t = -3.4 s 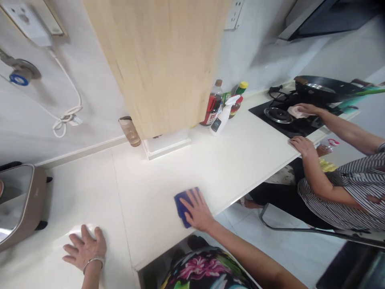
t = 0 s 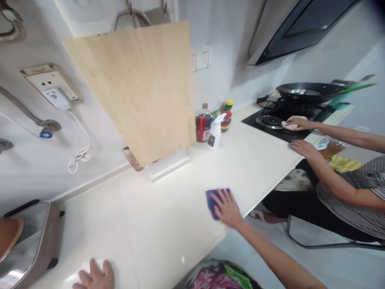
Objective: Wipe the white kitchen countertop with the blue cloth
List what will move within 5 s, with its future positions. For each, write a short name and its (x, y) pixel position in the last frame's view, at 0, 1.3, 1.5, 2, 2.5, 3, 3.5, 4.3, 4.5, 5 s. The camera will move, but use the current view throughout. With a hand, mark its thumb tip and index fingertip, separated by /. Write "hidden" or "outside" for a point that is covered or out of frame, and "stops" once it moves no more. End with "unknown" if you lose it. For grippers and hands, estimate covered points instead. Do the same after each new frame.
blue cloth: (218, 203) (170, 268) (191, 252) (152, 282) outside (85, 225) (85, 213) outside outside outside
right hand: (216, 208)/(212, 195) (177, 278)/(157, 277) (195, 259)/(179, 260) outside outside (80, 234)/(74, 227) (76, 222)/(76, 211) outside outside outside

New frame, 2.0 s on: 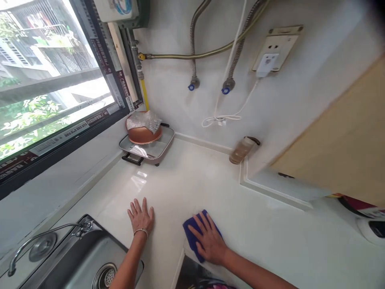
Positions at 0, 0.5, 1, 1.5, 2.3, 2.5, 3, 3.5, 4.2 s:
blue cloth: (202, 236) (161, 192) (178, 156) (181, 149) (162, 197) (154, 192) (115, 190) (126, 225) (240, 245)
left hand: (150, 208)/(143, 199) (149, 210)/(143, 201) (148, 211)/(144, 201) (148, 211)/(144, 198) (147, 222)/(145, 211) (152, 248)/(148, 232) (162, 249)/(155, 236) (150, 264)/(151, 248) (196, 235)/(198, 225)
right hand: (200, 244)/(188, 227) (157, 200)/(152, 188) (174, 158)/(173, 151) (175, 149)/(178, 143) (158, 201)/(154, 190) (149, 197)/(147, 185) (109, 197)/(107, 186) (126, 234)/(113, 228) (236, 252)/(228, 232)

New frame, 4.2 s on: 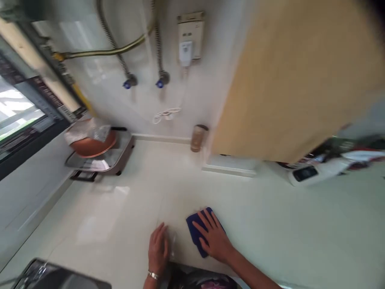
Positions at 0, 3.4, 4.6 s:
blue cloth: (204, 231) (310, 255) (223, 235)
left hand: (163, 238)/(165, 227) (176, 196)/(169, 188) (168, 192)/(162, 183)
right hand: (203, 239)/(192, 223) (296, 252)/(305, 238) (216, 240)/(216, 220)

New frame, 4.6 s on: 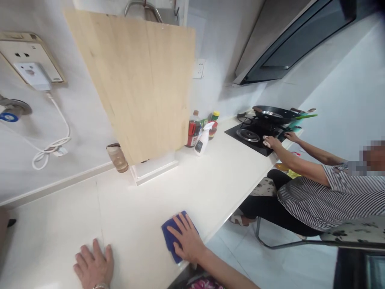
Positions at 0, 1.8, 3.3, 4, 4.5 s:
blue cloth: (179, 236) (187, 156) (180, 214) (186, 178) (160, 191)
left hand: (107, 247)/(95, 242) (114, 232)/(93, 239) (113, 243)/(97, 242) stops
right hand: (177, 246)/(168, 229) (179, 161)/(179, 154) (179, 218)/(172, 205) (179, 178)/(183, 170) (152, 195)/(155, 183)

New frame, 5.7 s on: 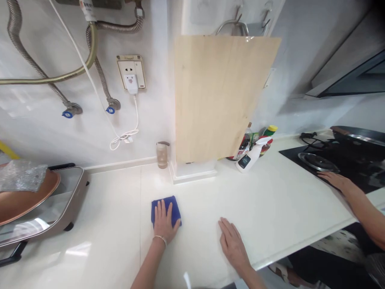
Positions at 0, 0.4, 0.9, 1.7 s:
blue cloth: (165, 212) (160, 191) (161, 177) (168, 215)
left hand: (177, 219)/(170, 204) (168, 193)/(164, 184) (168, 178)/(165, 171) (176, 218)/(175, 204)

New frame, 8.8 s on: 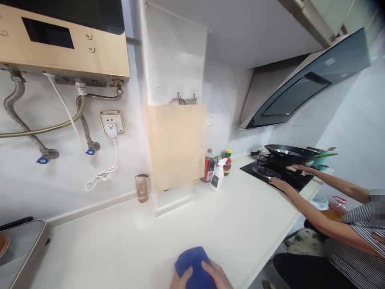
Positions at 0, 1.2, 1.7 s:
blue cloth: (194, 270) (211, 241) (207, 217)
left hand: (192, 265)/(193, 261) (171, 270)/(175, 268) (176, 277)/(181, 276)
right hand: (203, 262)/(195, 261) (209, 250)/(206, 234) (202, 222)/(203, 211)

